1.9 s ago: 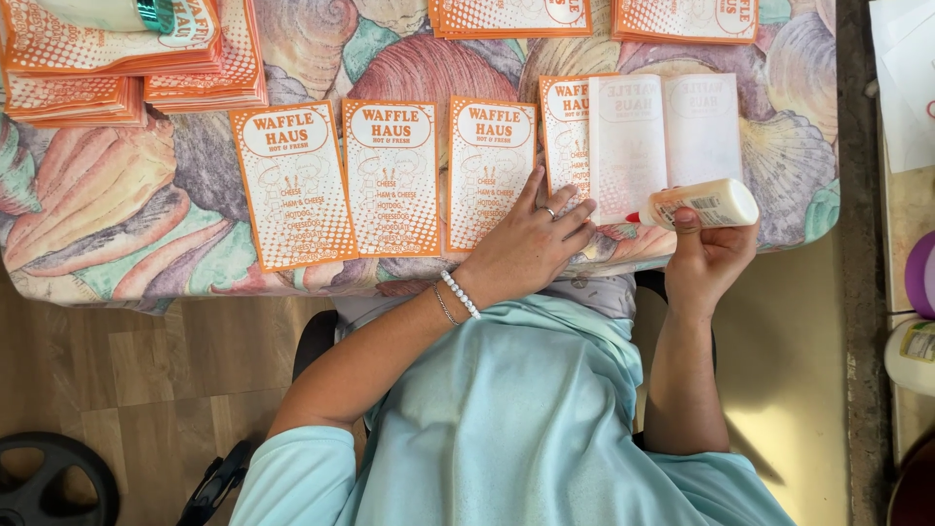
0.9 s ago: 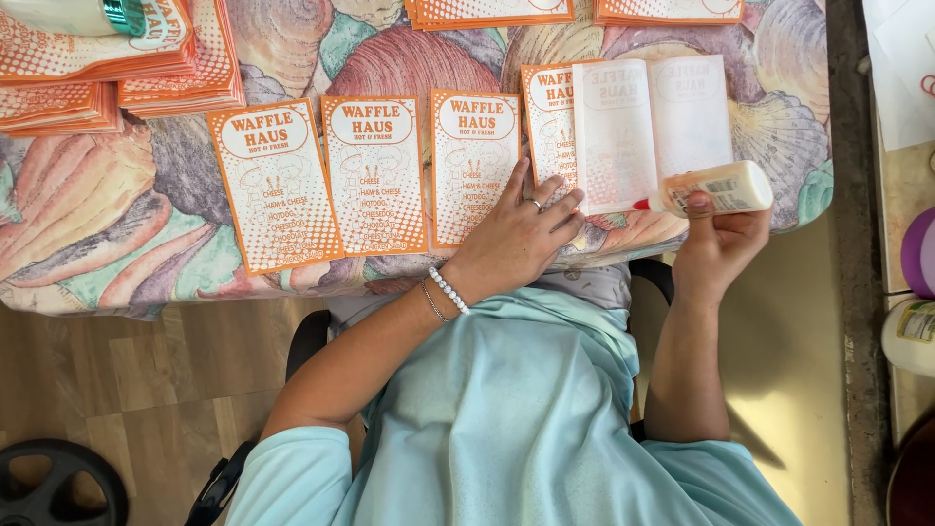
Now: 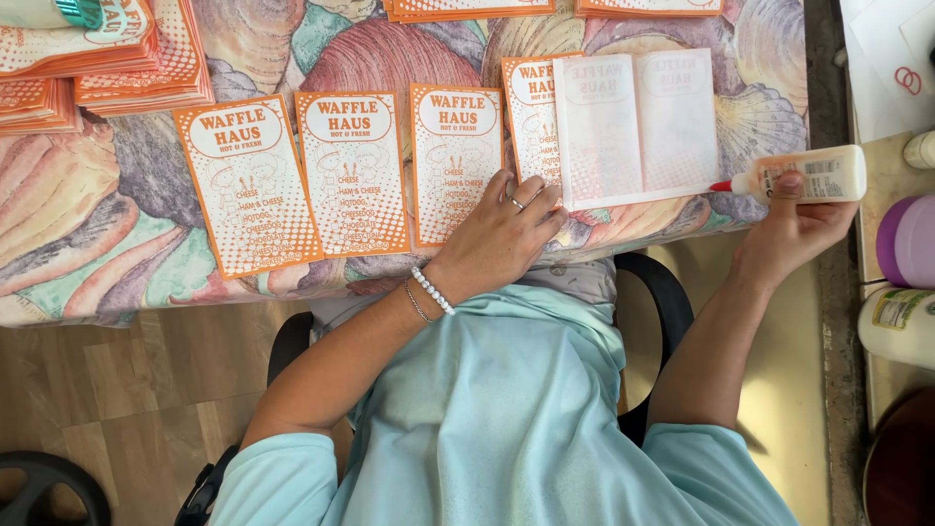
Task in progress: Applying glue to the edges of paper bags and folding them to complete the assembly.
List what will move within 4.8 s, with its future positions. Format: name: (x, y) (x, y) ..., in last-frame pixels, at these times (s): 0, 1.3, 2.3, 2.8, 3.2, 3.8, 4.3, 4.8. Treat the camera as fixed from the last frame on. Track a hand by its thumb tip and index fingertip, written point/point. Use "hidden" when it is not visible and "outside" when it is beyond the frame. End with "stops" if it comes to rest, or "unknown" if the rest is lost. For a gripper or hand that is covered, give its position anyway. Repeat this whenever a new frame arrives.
white glue bottle with red tip: (801, 177) (639, 143) (627, 43) outside outside (782, 148) (762, 151) (785, 151)
orange and white Waffle Haus paper bag: (637, 127) (637, 127) (637, 127) (637, 127) (637, 127) (636, 135) (606, 158) (632, 216)
left hand: (549, 232)/(558, 211) (549, 229)/(560, 215) (549, 226)/(561, 204) (546, 223)/(554, 208) (554, 231)/(579, 204) (627, 113)/(633, 91) (619, 101)/(675, 44) (655, 159)/(670, 161)
right hand: (792, 170)/(829, 164) (632, 144)/(651, 130) (609, 43)/(636, 22) outside outside (792, 139)/(824, 154) (776, 152)/(786, 164) (838, 165)/(845, 155)

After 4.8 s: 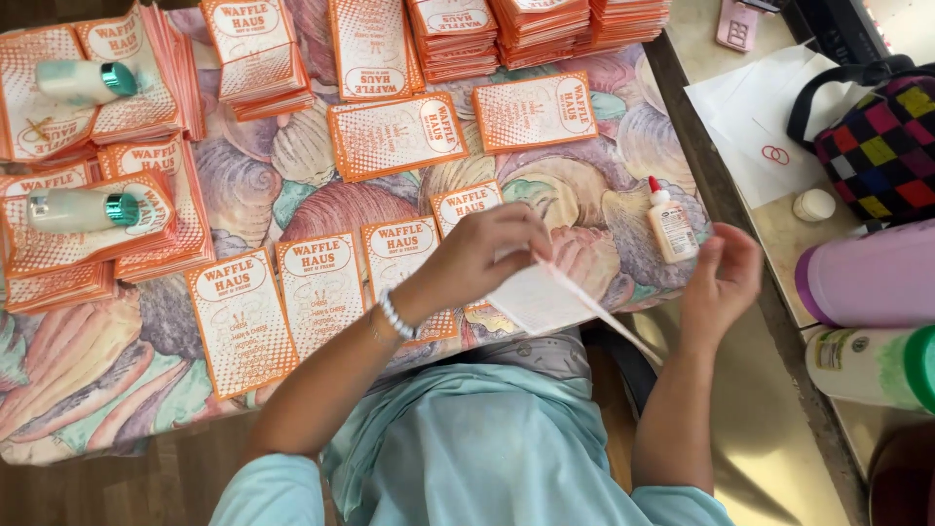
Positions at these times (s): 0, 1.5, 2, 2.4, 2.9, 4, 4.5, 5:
orange and white Waffle Haus paper bag: (560, 300) (532, 300) (529, 309) (524, 320) (512, 326) (496, 315) (506, 318) (536, 292)
left hand: (540, 258)/(550, 259) (484, 311)/(481, 313) (494, 297)/(491, 286) (480, 304)/(482, 298) (469, 320)/(472, 320) (439, 308)/(442, 306) (490, 307)/(490, 294) (460, 294)/(456, 271)
right hand: (712, 236)/(718, 227) (564, 314)/(622, 213) (555, 298)/(627, 223) (560, 295)/(636, 226) (544, 332)/(611, 244) (536, 305)/(549, 240) (514, 299)/(539, 230) (584, 270)/(624, 229)

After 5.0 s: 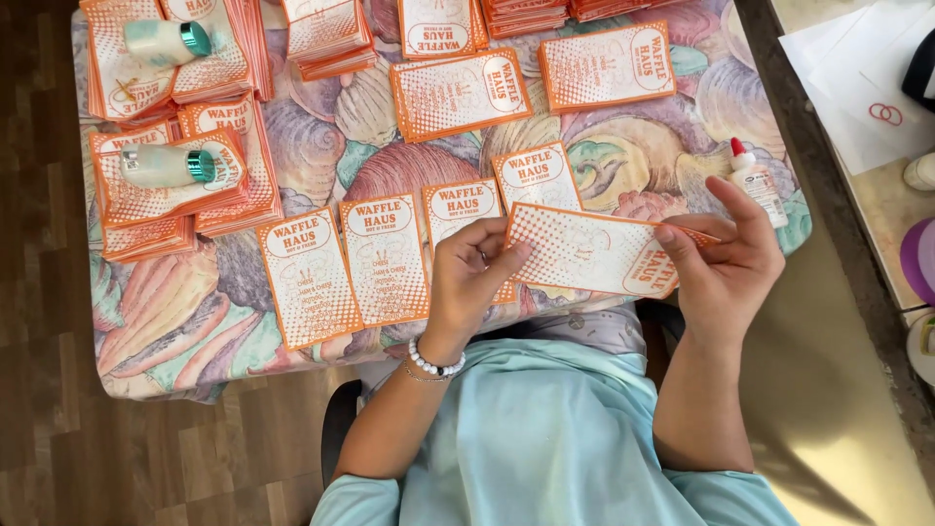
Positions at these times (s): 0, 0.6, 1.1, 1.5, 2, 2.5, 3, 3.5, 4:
orange and white Waffle Haus paper bag: (602, 254) (598, 273) (595, 276) (580, 246) (559, 262) (549, 266) (568, 263) (572, 267) (580, 196)
left hand: (528, 249)/(523, 226) (512, 236)/(512, 229) (504, 237)/(505, 232) (518, 241)/(519, 231) (480, 244)/(483, 242) (463, 241)/(462, 236) (477, 253)/(475, 255) (502, 255)/(507, 257) (461, 217)/(464, 214)
right hand: (662, 227)/(712, 182) (686, 254)/(753, 206) (687, 252)/(759, 204) (615, 254)/(643, 201) (673, 227)/(675, 231) (631, 225)/(681, 174) (661, 213)/(707, 170) (521, 250)/(521, 252) (721, 212)/(704, 203)

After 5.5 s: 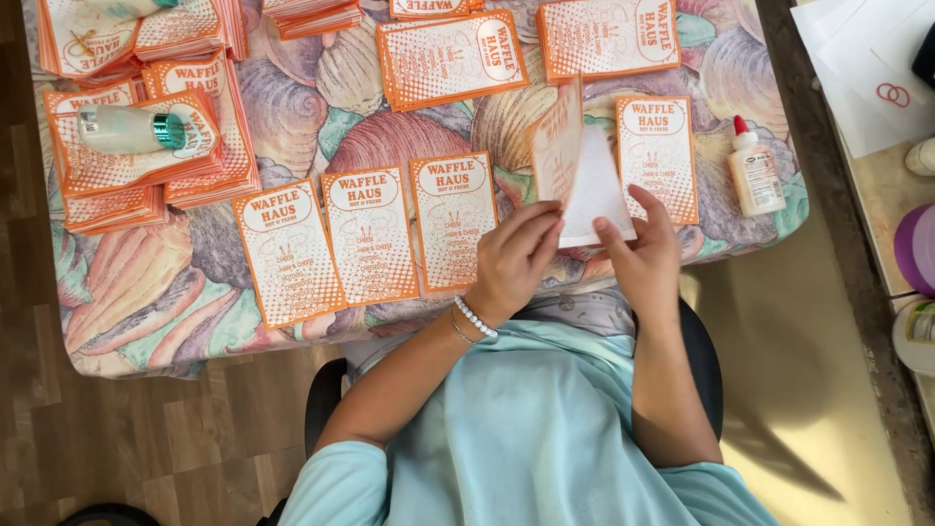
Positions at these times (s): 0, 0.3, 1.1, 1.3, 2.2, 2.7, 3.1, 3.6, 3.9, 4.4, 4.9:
white glue bottle with red tip: (755, 172) (755, 172) (755, 172) (746, 175) (645, 207) (546, 220) (555, 226) (547, 237) (557, 235) (558, 232) (603, 225)
orange and white Waffle Haus paper bag: (581, 169) (602, 152) (601, 169) stops
left hand: (563, 223)/(565, 216) (535, 233)/(517, 220) (521, 268)/(540, 229) (521, 280)/(533, 242) (519, 285)/(533, 247) (513, 284)/(534, 253) stops
right hand: (602, 225)/(631, 190) (651, 205)/(661, 185) (720, 202)/(737, 173) (746, 225)/(784, 183) (689, 202)/(701, 189) (569, 233)/(601, 195) (578, 235)/(608, 204) (570, 245)/(597, 217) (586, 244)/(614, 220) (584, 239)/(613, 218) (623, 231)/(652, 214)

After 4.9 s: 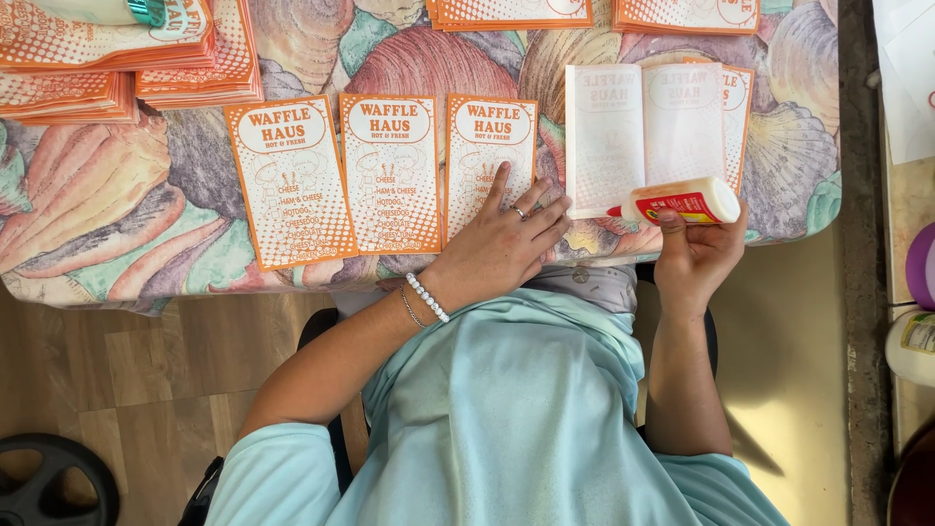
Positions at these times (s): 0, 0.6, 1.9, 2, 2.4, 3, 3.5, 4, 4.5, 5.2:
white glue bottle with red tip: (682, 203) (737, 204) (867, 220) (874, 219) (841, 226) (827, 231) (821, 233) (818, 236) (814, 236) (802, 192)
orange and white Waffle Haus paper bag: (489, 172) (489, 172) (489, 172) (489, 172) (494, 150) (497, 140) stops
left hand: (542, 251)/(569, 222) (548, 256)/(567, 221) (548, 257)/(564, 220) (551, 253)/(562, 219) (563, 226)/(588, 200) (574, 223)/(597, 197) (565, 201)/(614, 151) (570, 197)/(609, 174) (614, 184)/(612, 144) outside
right hand: (666, 210)/(701, 195) (725, 202)/(776, 192) (872, 223)/(904, 215) (883, 221)/(872, 202) (852, 230)/(837, 210) (838, 234)/(829, 214) (836, 236)/(823, 216) (832, 238)/(821, 221) (827, 239)/(816, 221) (803, 195)/(813, 169)

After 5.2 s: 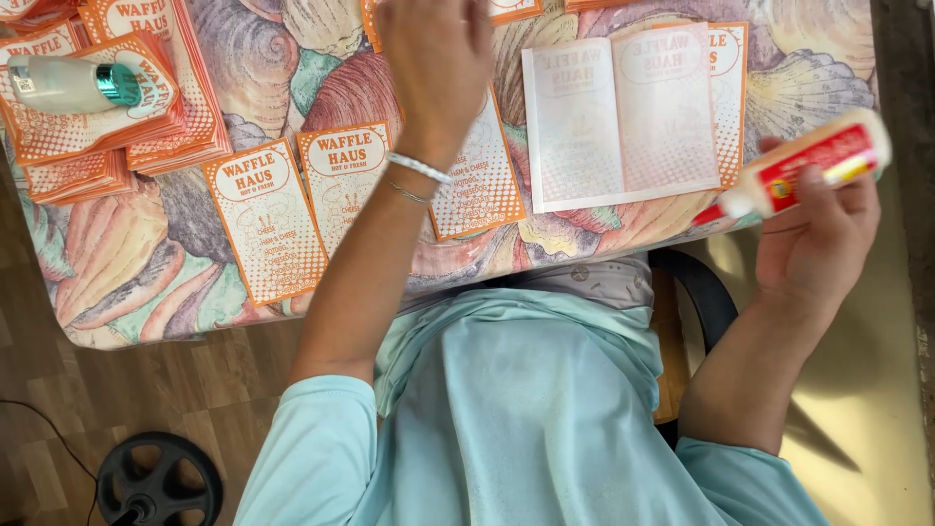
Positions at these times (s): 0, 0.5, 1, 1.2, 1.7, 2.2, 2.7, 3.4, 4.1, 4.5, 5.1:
white glue bottle with red tip: (806, 165) (678, 173) (678, 165) (612, 171) (596, 157) (596, 104) (591, 47) outside (856, 159) (824, 145) (851, 158)
orange and white Waffle Haus paper bag: (619, 118) (624, 124) (635, 140) (635, 140) (635, 140) (635, 140) (635, 140) (635, 140) (630, 144) (610, 172) (660, 295)
left hand: outside/(472, 5) (501, 218)/(518, 194) (523, 260)/(538, 227) (521, 256)/(540, 228) (524, 255)/(539, 226) (517, 255)/(534, 227) (513, 255)/(531, 227) (512, 256)/(529, 232) (630, 74)/(638, 62) (598, 96)/(611, 94) (589, 225)/(590, 258)
right hand: (805, 170)/(821, 135) (668, 170)/(669, 156) (671, 177)/(696, 144) (609, 184)/(628, 149) (594, 166)/(614, 130) (594, 107)/(616, 76) (582, 51)/(608, 21) outside (861, 164)/(903, 170) (808, 148)/(854, 155) (799, 208)/(809, 152)

